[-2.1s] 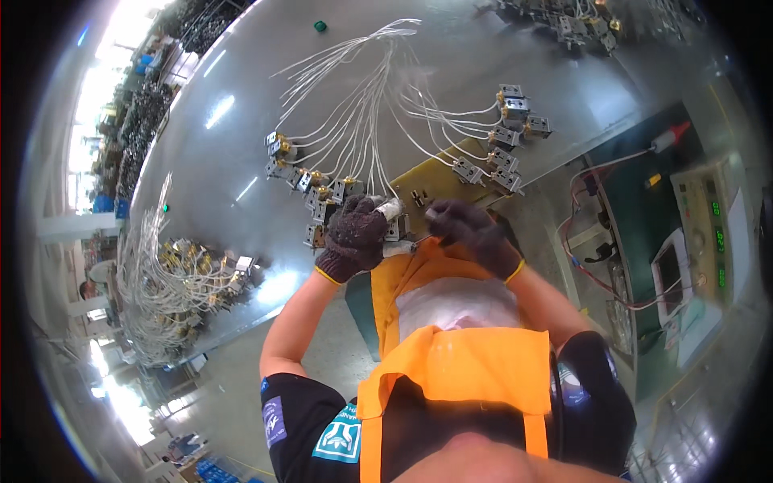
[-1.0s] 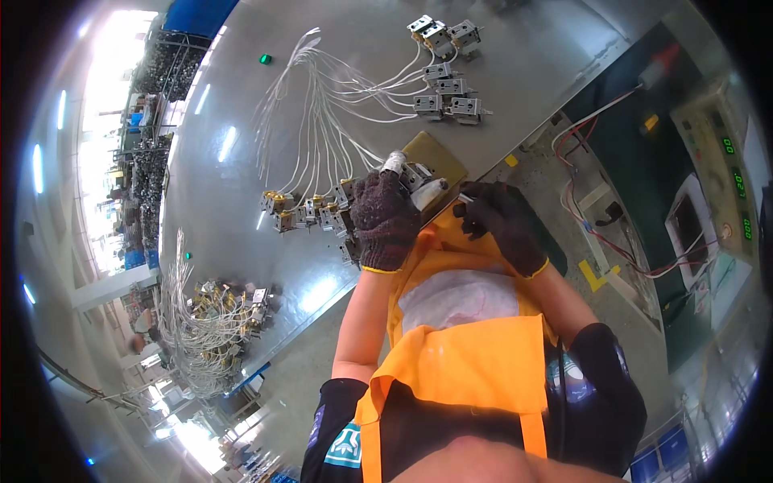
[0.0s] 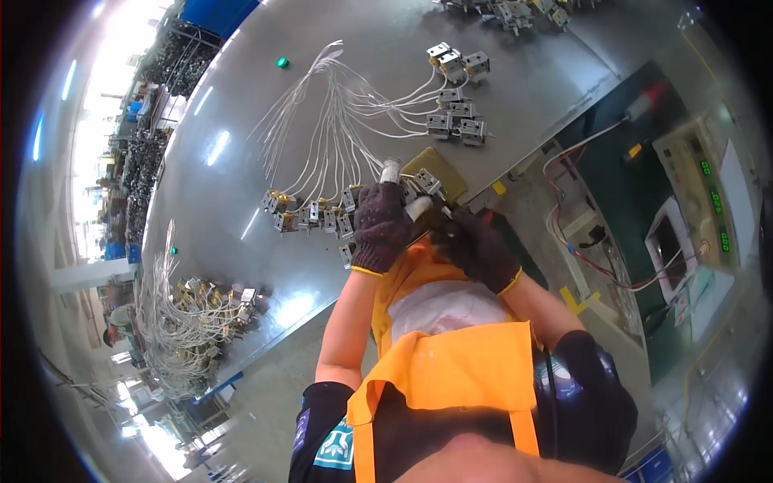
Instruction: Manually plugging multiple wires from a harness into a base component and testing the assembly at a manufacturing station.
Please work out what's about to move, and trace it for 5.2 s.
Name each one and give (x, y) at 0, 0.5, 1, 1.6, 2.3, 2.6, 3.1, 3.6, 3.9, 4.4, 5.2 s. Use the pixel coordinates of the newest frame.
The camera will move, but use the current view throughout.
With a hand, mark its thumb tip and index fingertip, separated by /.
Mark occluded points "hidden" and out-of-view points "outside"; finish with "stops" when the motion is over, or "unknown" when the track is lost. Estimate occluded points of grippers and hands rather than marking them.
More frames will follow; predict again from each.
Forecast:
left hand: (425, 203)/(396, 165) (431, 198)/(409, 172) (431, 193)/(412, 169) (438, 192)/(407, 164) (431, 191)/(408, 160) (440, 191)/(417, 164) (435, 180)/(414, 164) (432, 209)/(415, 175) (427, 211)/(413, 176) (436, 180)/(414, 167) (410, 200)/(395, 167)
right hand: (463, 209)/(457, 209) (477, 186)/(468, 178) (446, 209)/(439, 197) (460, 197)/(451, 206) (470, 199)/(459, 193) (447, 210)/(440, 198) (449, 204)/(437, 198) (448, 206)/(432, 200) (443, 211)/(429, 205) (448, 210)/(438, 205) (490, 173)/(478, 164)

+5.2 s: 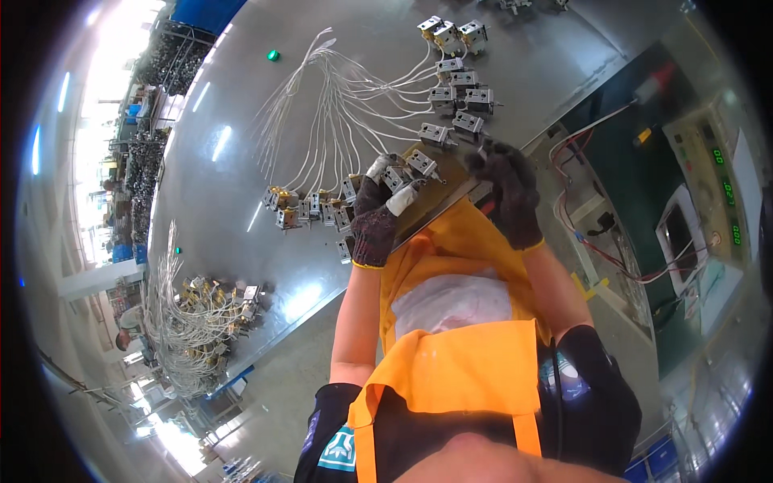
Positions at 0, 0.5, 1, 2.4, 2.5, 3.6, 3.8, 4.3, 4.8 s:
bundle of white-wired metal solenoids: (360, 123) (361, 121) (360, 126) (359, 135) (361, 135) (369, 141) (359, 155) (359, 150) (358, 144)
small metal gauge tool: hidden hidden hidden hidden hidden hidden hidden (435, 242) (447, 221)
left hand: (408, 190)/(392, 156) (426, 187)/(409, 151) (437, 164)/(418, 149) (426, 194)/(401, 161) (427, 192)/(403, 160) (441, 164)/(422, 146) (442, 193)/(390, 154) (393, 250)/(377, 211) (398, 221)/(386, 190)
right hand: (491, 159)/(479, 151) (494, 155)/(488, 144) (453, 191)/(441, 184) (479, 108)/(469, 116) (476, 114)/(466, 123) (453, 191)/(441, 186) (464, 197)/(450, 195) (444, 236)/(430, 237) (385, 287)/(370, 275)

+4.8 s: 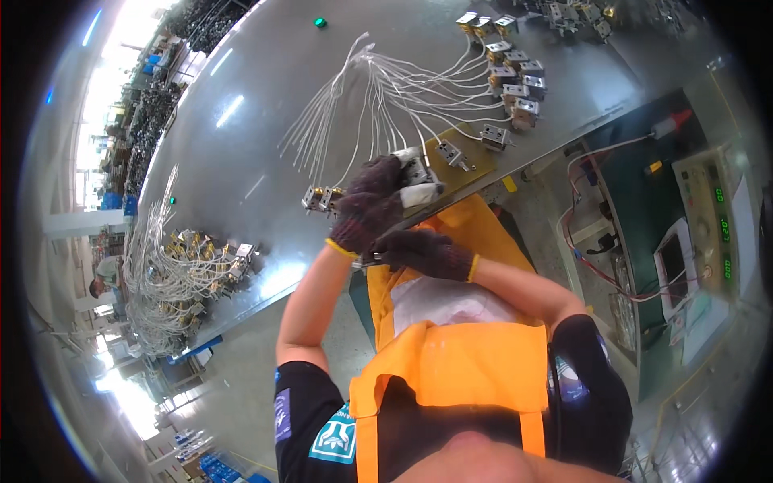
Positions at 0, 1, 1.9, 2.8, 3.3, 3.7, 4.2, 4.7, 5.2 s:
bundle of white-wired metal solenoids: (399, 115) (411, 90) (403, 84) (408, 81) (411, 86) (405, 87) stops
small metal gauge tool: (466, 207) (496, 170) hidden hidden (505, 144) (470, 170) (473, 168) (475, 166) (503, 134)
left hand: (423, 194)/(416, 164) (457, 169)/(435, 137) (458, 165)/(447, 146) (463, 175)/(446, 141) (462, 170)/(442, 138) (467, 161)/(447, 134) (471, 158)/(446, 135) (469, 156)/(445, 136) (452, 165)/(435, 140)
right hand: (393, 261)/(379, 248) (513, 170)/(497, 167) (478, 182)/(468, 171) (481, 181)/(469, 179) (515, 155)/(507, 142) (475, 186)/(472, 172) (473, 190)/(468, 176) (481, 175)/(469, 171) (511, 150)/(497, 140)

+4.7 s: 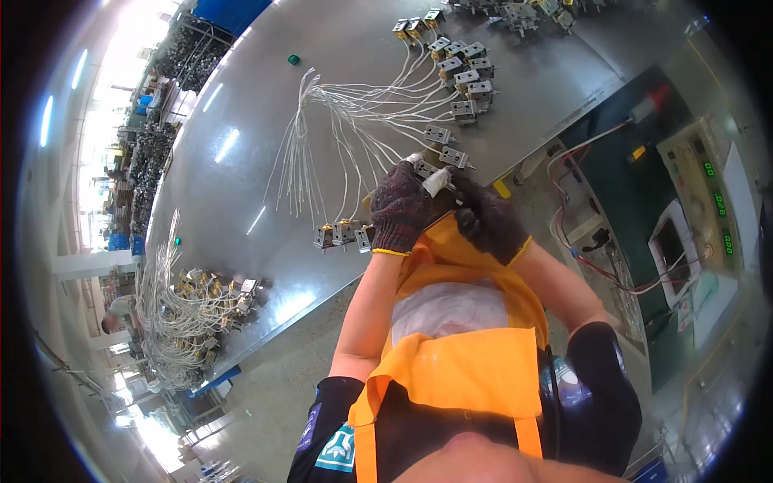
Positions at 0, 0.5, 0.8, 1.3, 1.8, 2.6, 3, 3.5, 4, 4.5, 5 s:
small metal gauge tool: (451, 186) (473, 150) (478, 186) hidden hidden hidden (467, 189) (460, 209) (454, 230) hidden hidden
left hand: (444, 177)/(419, 160) (426, 189)/(409, 165) (437, 184)/(415, 158) (430, 190)/(412, 163) (436, 184)/(416, 161) (424, 194)/(407, 163) (436, 187)/(419, 159) (441, 176)/(427, 159) (403, 220)/(372, 173) (358, 238)/(351, 208) (388, 248)/(373, 214)
right hand: (457, 193)/(445, 191) (482, 165)/(468, 157) (487, 190)/(479, 179) (445, 210)/(440, 191) (453, 205)/(447, 186) (464, 170)/(451, 171) (479, 191)/(468, 189) (451, 201)/(444, 193) (464, 219)/(448, 229) (393, 290)/(386, 282) (388, 262)/(385, 254)

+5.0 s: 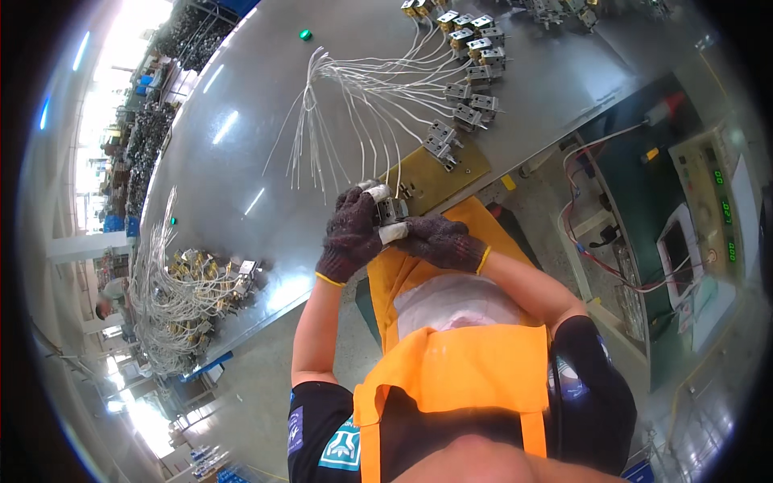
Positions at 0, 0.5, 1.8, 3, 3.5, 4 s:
bundle of white-wired metal solenoids: (380, 99) (394, 94) (390, 84) (384, 82) (385, 78) (385, 86)
small metal gauge tool: hidden hidden (485, 131) hidden hidden (471, 190)
left hand: (400, 231)/(385, 194) (397, 228)/(384, 196) (437, 183)/(416, 149) (459, 168)/(434, 146) (462, 164)/(436, 150) (450, 182)/(427, 148)
right hand: (398, 246)/(395, 237) (365, 348)/(369, 331) (497, 126)/(483, 124) (479, 186)/(468, 178) (475, 184)/(471, 180) (486, 184)/(472, 188)

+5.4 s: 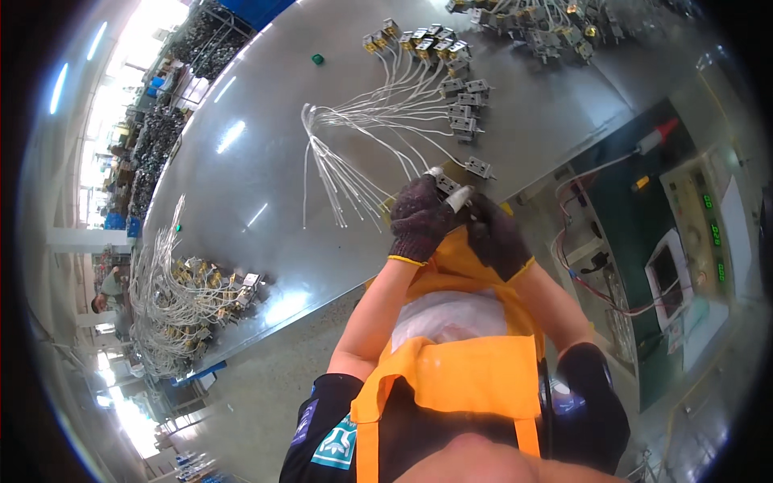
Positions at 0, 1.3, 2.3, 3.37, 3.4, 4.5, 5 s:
bundle of white-wired metal solenoids: (386, 115) (390, 117) (403, 119) (401, 116) (400, 115) (406, 111) (368, 71)
small metal gauge tool: hidden (466, 202) (469, 170) hidden hidden hidden hidden
left hand: (463, 198)/(439, 173) (458, 189)/(435, 176) (435, 206)/(421, 172) (461, 186)/(437, 173) (461, 185)/(437, 173) (339, 138)/(350, 134) (313, 38)/(311, 48)
right hand: (473, 209)/(462, 201) (472, 212)/(468, 199) (476, 189)/(467, 185) (468, 213)/(460, 204) (467, 214)/(459, 205) (622, 196)/(642, 181) (403, 42)/outside

